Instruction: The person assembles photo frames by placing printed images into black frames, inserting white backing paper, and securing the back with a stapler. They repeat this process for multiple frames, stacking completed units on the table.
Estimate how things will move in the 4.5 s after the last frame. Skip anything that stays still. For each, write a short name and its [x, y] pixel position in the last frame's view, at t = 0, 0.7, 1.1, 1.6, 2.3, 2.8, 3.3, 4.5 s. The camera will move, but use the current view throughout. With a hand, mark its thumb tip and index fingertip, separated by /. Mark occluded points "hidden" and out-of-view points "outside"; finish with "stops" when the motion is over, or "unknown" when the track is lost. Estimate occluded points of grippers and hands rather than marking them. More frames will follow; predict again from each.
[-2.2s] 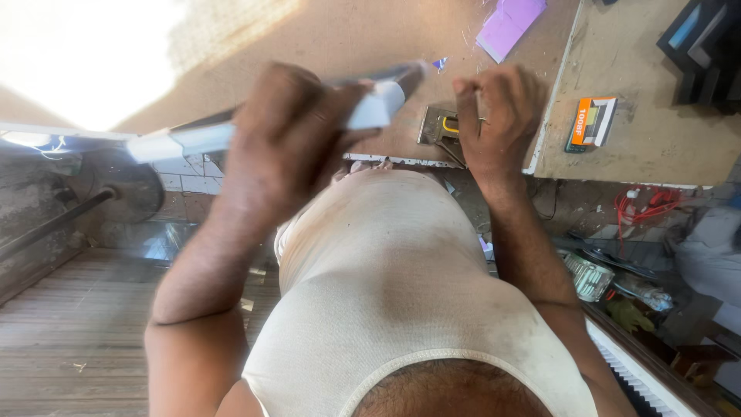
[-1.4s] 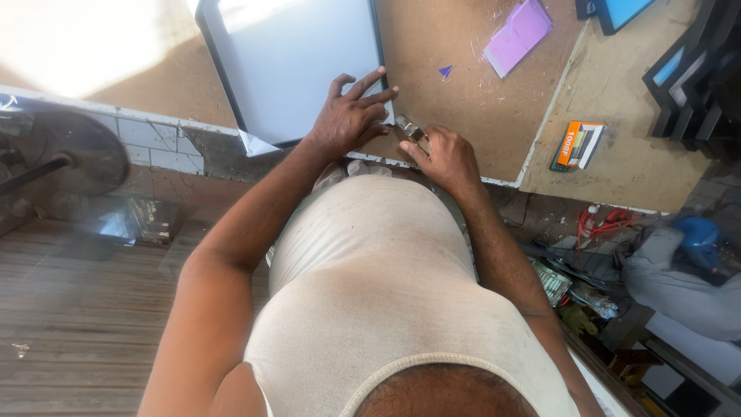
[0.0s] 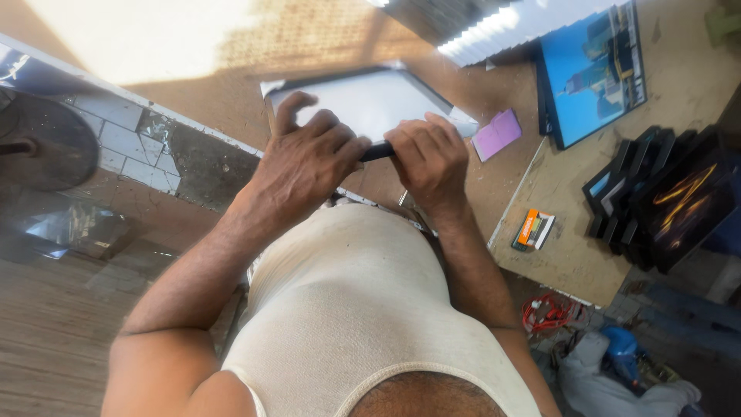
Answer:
framed sunset house picture: [368, 107] [438, 83] [478, 70] [485, 64] outside outside outside outside
left hand: [359, 163]/[365, 143] [307, 140]/[314, 111] [289, 137]/[307, 100] [289, 174]/[306, 101] [210, 54]/[263, 37] outside outside outside
right hand: [376, 141]/[389, 130] [506, 170]/[510, 137] [517, 232]/[512, 189] [488, 219]/[498, 187] [508, 207]/[527, 171] outside [699, 3]/outside [587, 3]/outside

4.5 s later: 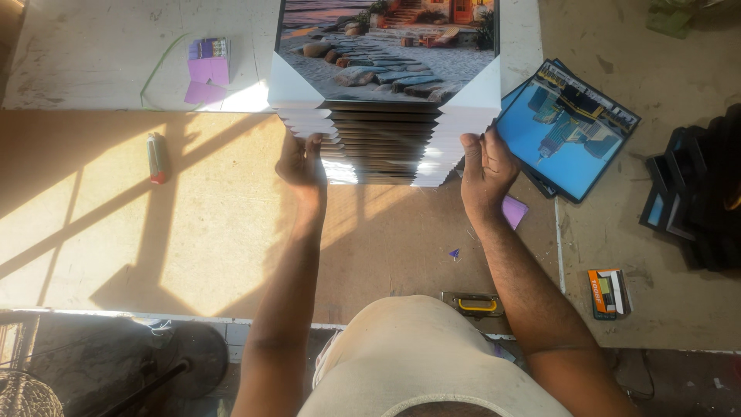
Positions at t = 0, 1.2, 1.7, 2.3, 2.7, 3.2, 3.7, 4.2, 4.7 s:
framed dark picture with golden streaks: [729, 195] [729, 195] outside outside [607, 216] [493, 246] [478, 244] [478, 235] [453, 242]
left hand: [318, 132]/[313, 122] [347, 245]/[338, 226] [365, 243]/[334, 216] [505, 199]/[503, 184] [499, 159]/[489, 154] [442, 203]/[439, 196] [398, 244]/[400, 227] [421, 256]/[422, 238] [438, 258]/[439, 240]
right hand: [466, 137]/[469, 130] [634, 231]/[631, 228] [684, 225]/[662, 229] [690, 318]/[682, 314] [625, 308]/[642, 301] [559, 297]/[574, 282] [511, 238]/[527, 217] [515, 238]/[523, 230] [513, 234]/[523, 234]

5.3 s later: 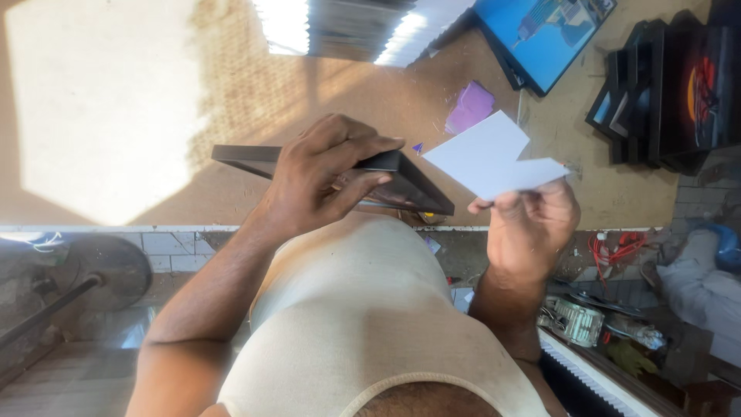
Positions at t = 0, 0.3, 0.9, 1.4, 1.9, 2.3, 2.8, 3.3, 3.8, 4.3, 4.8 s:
framed dark picture with golden streaks: [336, 176] [319, 176] [316, 164] [315, 163] [330, 153] [276, 129] [268, 118] [271, 123] [275, 125] [267, 105] [272, 104]
metal staple gun with yellow handle: [428, 214] [428, 214] [428, 214] [428, 214] [415, 189] [406, 172] [397, 184] [381, 174] [384, 178] [430, 153] [434, 159]
white paper corner protector: [492, 160] [415, 172] [402, 165] [401, 193] [406, 185] [354, 165] [356, 155] [362, 158] [365, 161] [351, 148] [363, 131]
left hand: [389, 182]/[392, 139] [397, 197]/[392, 141] [383, 195]/[389, 173] [390, 214]/[390, 179] [399, 196]/[409, 160] [351, 182]/[344, 167] [356, 172]/[348, 165] [367, 174]/[354, 169] [368, 177]/[358, 171] [306, 189]/[285, 178] [250, 199]/[249, 189]
right hand: [504, 188]/[510, 174] [437, 186]/[456, 170] [429, 195]/[447, 179] [422, 180]/[416, 181] [403, 153]/[398, 172] [391, 187]/[413, 168] [390, 191]/[409, 188] [373, 180]/[393, 180] [374, 179]/[393, 184] [405, 163]/[427, 158] [449, 109]/[460, 93]

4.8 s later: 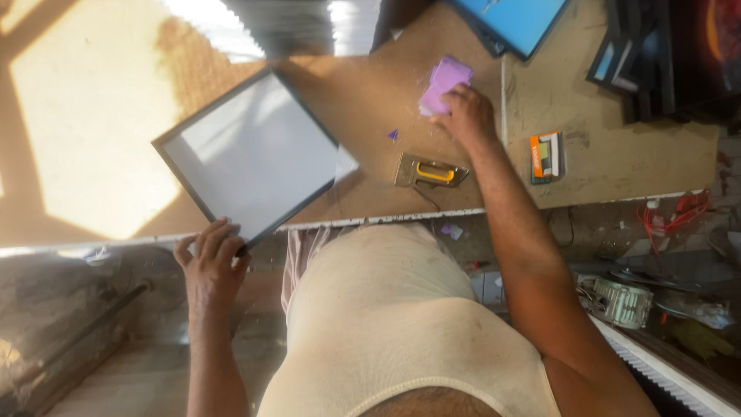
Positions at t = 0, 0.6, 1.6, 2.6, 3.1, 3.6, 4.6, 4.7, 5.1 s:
framed dark picture with golden streaks: [251, 156] [259, 224] [223, 241] [227, 203] [262, 160] [261, 168] [274, 164] [270, 163] [261, 211]
metal staple gun with yellow handle: [431, 173] [431, 173] [431, 173] [393, 159] [408, 178] [374, 184] [409, 181] [403, 179] [403, 179]
white paper corner protector: [345, 163] [361, 204] hidden [308, 134] hidden hidden hidden hidden [262, 160]
white paper corner protector: hidden [408, 110] [284, 208] [300, 188] [355, 167] [355, 172] [363, 173] [360, 175] [361, 166]
left hand: [245, 250]/[241, 243] [289, 214]/[269, 185] [281, 231]/[264, 221] [300, 213]/[285, 187] [359, 186]/[355, 177] [364, 190]/[353, 186] [276, 239]/[276, 238] [270, 241]/[268, 240] [275, 262]/[267, 258]
right hand: [436, 119]/[446, 101] [446, 137]/[446, 130] [320, 213]/[322, 195] [380, 155]/[390, 145] [412, 190]/[418, 176] [376, 194]/[394, 185] [410, 185]/[439, 174] [417, 154]/[443, 147] [434, 109]/[443, 100]

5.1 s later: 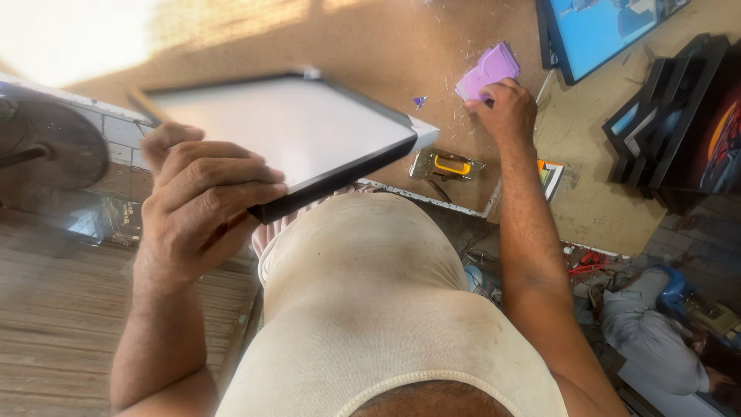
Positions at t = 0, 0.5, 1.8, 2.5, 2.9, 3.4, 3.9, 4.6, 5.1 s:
framed dark picture with golden streaks: [284, 137] [304, 135] [242, 136] [256, 144] [264, 103] [287, 78] [294, 96] [298, 99] [301, 101]
metal staple gun with yellow handle: [447, 166] [447, 166] [447, 166] [447, 166] [447, 166] [436, 165] [410, 152] stops
white paper corner protector: [310, 74] hidden hidden hidden [226, 62] [178, 30] hidden hidden hidden
white paper corner protector: [423, 133] [418, 141] hidden hidden [379, 48] hidden hidden hidden hidden
white paper corner protector: hidden [481, 75] [335, 117] [363, 172] [372, 127] [382, 122] [387, 127] [390, 127] [393, 129]
left hand: [278, 203]/[271, 195] [320, 146]/[308, 106] [336, 155]/[339, 129] [350, 193]/[360, 141] [361, 152]/[358, 117] [379, 139]/[376, 131] [392, 148]/[377, 137] stops
right hand: [469, 102]/[482, 96] [486, 78]/[488, 77] [383, 151]/[400, 128] [359, 136]/[348, 149] [428, 138]/[446, 132] [435, 176]/[448, 156] [403, 158]/[422, 151] [395, 156]/[415, 156] [398, 154]/[415, 159]

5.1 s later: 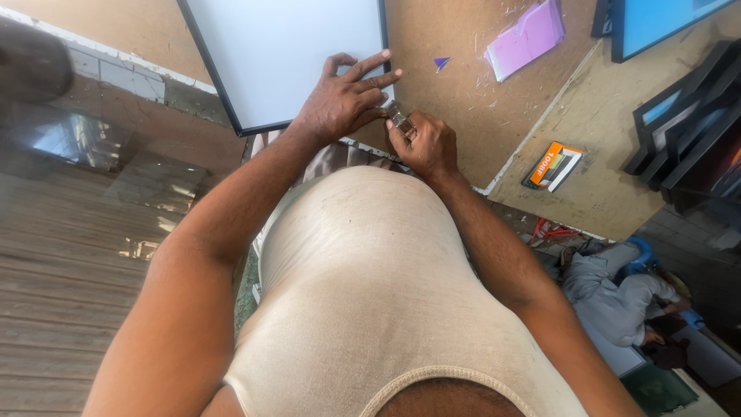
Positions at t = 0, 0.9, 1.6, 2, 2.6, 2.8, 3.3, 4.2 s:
framed dark picture with golden streaks: [289, 49] [290, 40] [290, 25] [306, 79] [361, 41] [362, 55] [346, 26] [331, 50]
metal staple gun with yellow handle: [402, 122] [406, 126] [484, 157] [484, 157] [484, 157] [484, 157] [484, 157] hidden
white paper corner protector: [389, 96] [386, 103] [417, 94] [448, 114] [495, 128] [481, 149] hidden hidden
white paper corner protector: hidden hidden hidden hidden [587, 48] [600, 90] [474, 90] [432, 121]
left hand: [387, 120]/[374, 108] [386, 123]/[380, 104] [213, 120]/[201, 110] [227, 91]/[219, 62] [350, 22]/outside [404, 70]/outside [409, 112]/outside [400, 140]/[404, 109]
right hand: [391, 125]/[408, 134] [393, 126]/[413, 138] [480, 85]/[512, 71] [483, 89]/[509, 75] [589, 99]/[581, 101] [561, 144]/[563, 137] [482, 119]/[513, 100] [425, 149]/[461, 118]

